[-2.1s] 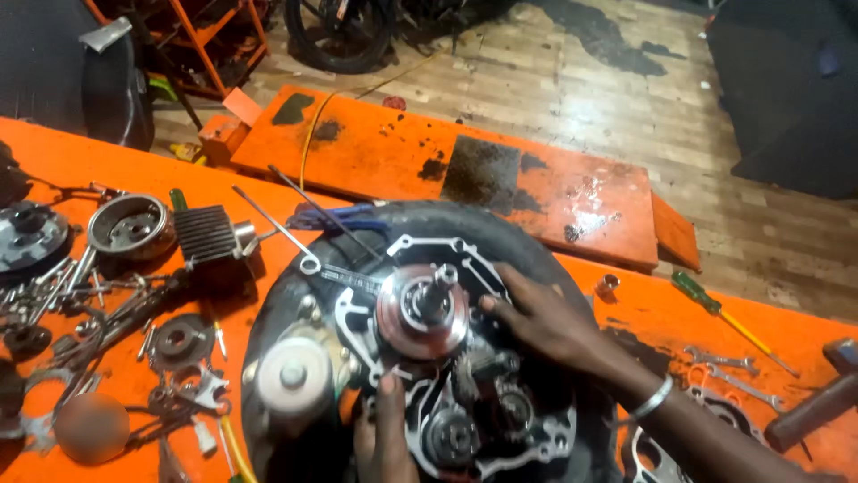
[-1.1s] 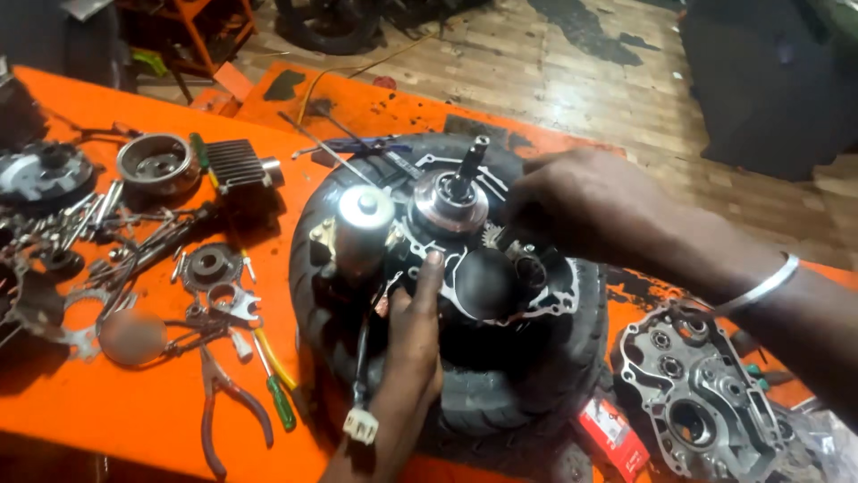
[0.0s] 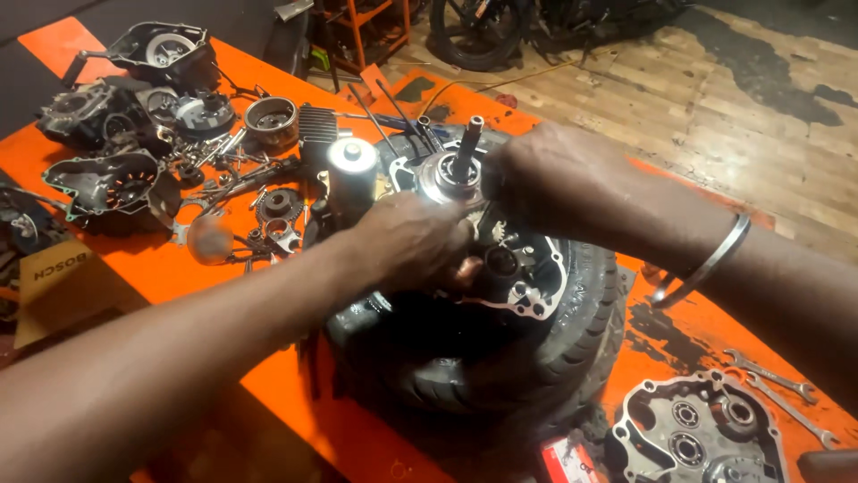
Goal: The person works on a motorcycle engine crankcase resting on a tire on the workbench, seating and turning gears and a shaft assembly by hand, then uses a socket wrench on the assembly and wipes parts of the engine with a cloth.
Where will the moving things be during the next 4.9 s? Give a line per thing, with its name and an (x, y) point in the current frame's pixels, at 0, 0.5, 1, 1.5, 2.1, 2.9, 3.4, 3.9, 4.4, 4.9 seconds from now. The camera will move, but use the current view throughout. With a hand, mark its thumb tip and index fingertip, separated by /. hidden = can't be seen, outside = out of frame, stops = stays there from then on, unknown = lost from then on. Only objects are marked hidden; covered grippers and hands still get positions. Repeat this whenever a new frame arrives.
left hand: (470, 265)/(432, 242) (475, 247)/(428, 256) (486, 249)/(447, 230) (470, 246)/(439, 259) (470, 278)/(436, 241) (474, 271)/(442, 234) (471, 238)/(434, 266) (474, 266)/(429, 246) (484, 253)/(444, 235) (474, 247)/(432, 252)
right hand: (506, 191)/(509, 197) (508, 191)/(545, 192) (494, 199)/(536, 187) (488, 201)/(540, 200) (522, 193)/(535, 203) (509, 187)/(534, 198) (489, 194)/(538, 202) (520, 193)/(535, 199) (518, 186)/(529, 197) (519, 195)/(528, 205)

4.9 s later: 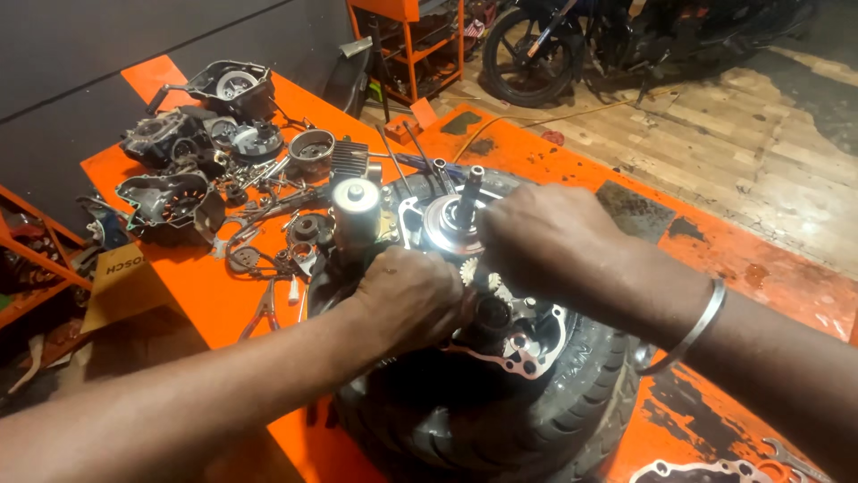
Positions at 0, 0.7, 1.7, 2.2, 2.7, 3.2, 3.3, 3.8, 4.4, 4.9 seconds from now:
left hand: (470, 295)/(429, 295) (469, 315)/(429, 275) (459, 330)/(430, 293) (452, 332)/(451, 257) (471, 325)/(425, 293) (448, 344)/(445, 288) (445, 348)/(424, 281) (464, 323)/(425, 298) (436, 320)/(434, 291) (449, 351)/(461, 244)
right hand: (514, 248)/(524, 259) (485, 254)/(529, 260) (475, 259)/(509, 259) (485, 254)/(519, 257) (500, 245)/(519, 257) (486, 255)/(521, 261) (475, 265)/(512, 262) (506, 244)/(519, 257) (487, 257)/(528, 270) (494, 255)/(530, 264)

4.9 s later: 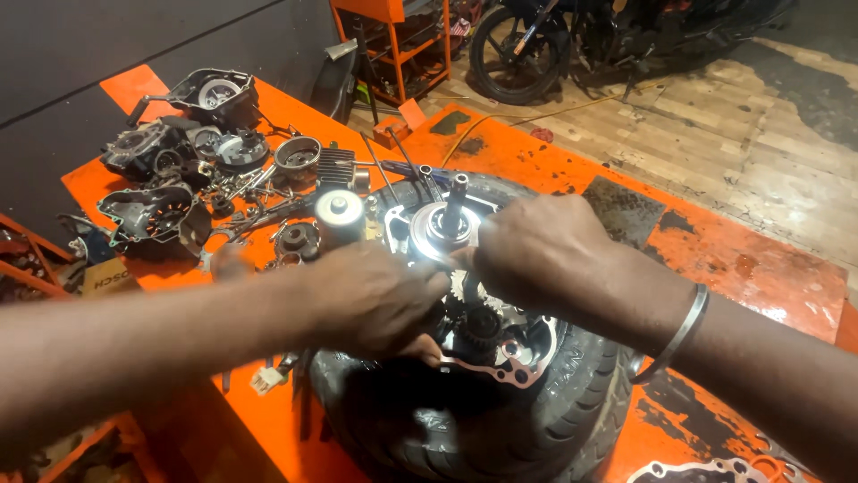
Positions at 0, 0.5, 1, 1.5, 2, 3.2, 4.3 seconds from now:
left hand: (441, 358)/(450, 249) (453, 335)/(418, 306) (461, 321)/(425, 302) (460, 326)/(418, 305) (451, 349)/(428, 305) (457, 346)/(432, 297) (448, 354)/(431, 303)
right hand: (482, 259)/(519, 267) (458, 267)/(521, 272) (473, 255)/(520, 270) (493, 256)/(522, 273) (490, 266)/(521, 270) (500, 263)/(520, 274) (499, 272)/(520, 276)

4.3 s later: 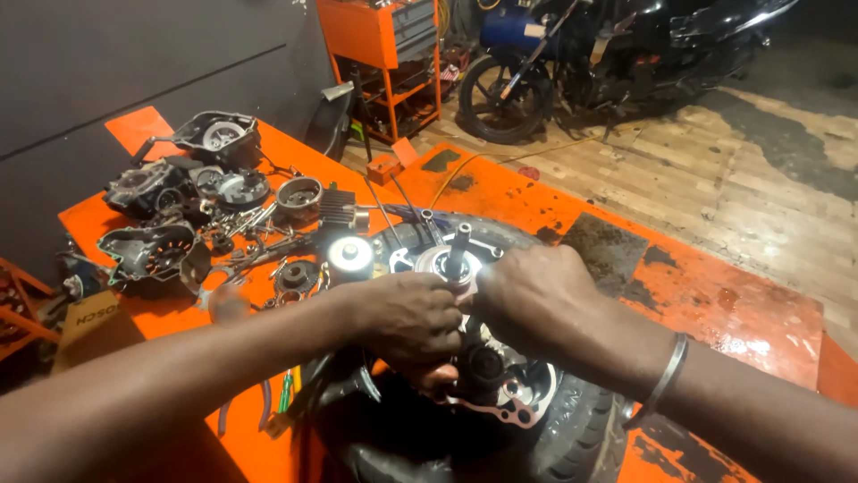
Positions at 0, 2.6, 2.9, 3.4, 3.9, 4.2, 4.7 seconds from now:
left hand: (447, 384)/(430, 333) (425, 464)/(399, 443) (458, 369)/(419, 343) (465, 358)/(424, 341) (461, 360)/(426, 354) (468, 352)/(420, 336) (458, 378)/(442, 336)
right hand: (495, 303)/(515, 307) (486, 304)/(507, 303) (490, 300)/(501, 297) (488, 303)/(509, 309) (469, 294)/(531, 319) (494, 293)/(513, 295) (481, 298)/(530, 307)

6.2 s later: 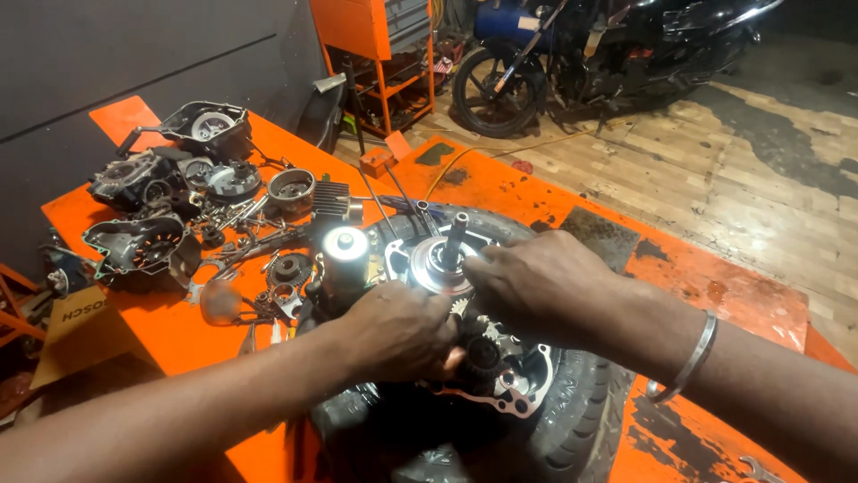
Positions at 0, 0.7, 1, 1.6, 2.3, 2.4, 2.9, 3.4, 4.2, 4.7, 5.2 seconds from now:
left hand: (458, 365)/(422, 336) (456, 326)/(428, 297) (448, 367)/(455, 286) (457, 359)/(426, 329) (459, 369)/(438, 335) (458, 370)/(433, 338) (458, 337)/(447, 287) (453, 365)/(445, 314) (462, 362)/(433, 317) (463, 374)/(429, 324) (462, 366)/(430, 328)
right hand: (480, 288)/(491, 280) (474, 293)/(516, 294) (471, 295)/(530, 303) (476, 280)/(500, 288) (481, 287)/(521, 292) (488, 292)/(503, 284) (478, 301)/(517, 291) (479, 289)/(493, 288) (479, 293)/(502, 285) (475, 289)/(493, 282) (486, 287)/(515, 294)

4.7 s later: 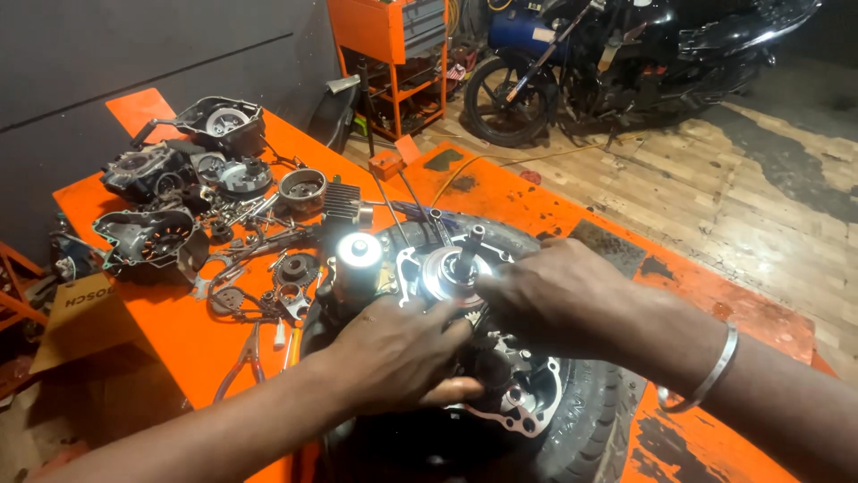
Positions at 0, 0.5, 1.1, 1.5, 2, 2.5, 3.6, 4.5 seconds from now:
left hand: (474, 386)/(442, 333) (473, 377)/(442, 337) (464, 366)/(455, 333) (474, 379)/(460, 315) (475, 353)/(436, 337) (471, 367)/(439, 339) (465, 329)/(435, 314) (464, 368)/(434, 335)
right hand: (492, 302)/(509, 295) (500, 299)/(529, 308) (489, 313)/(531, 307) (485, 297)/(530, 302) (488, 299)/(517, 297) (493, 297)/(510, 297) (487, 295)/(512, 292) (468, 319)/(519, 301)

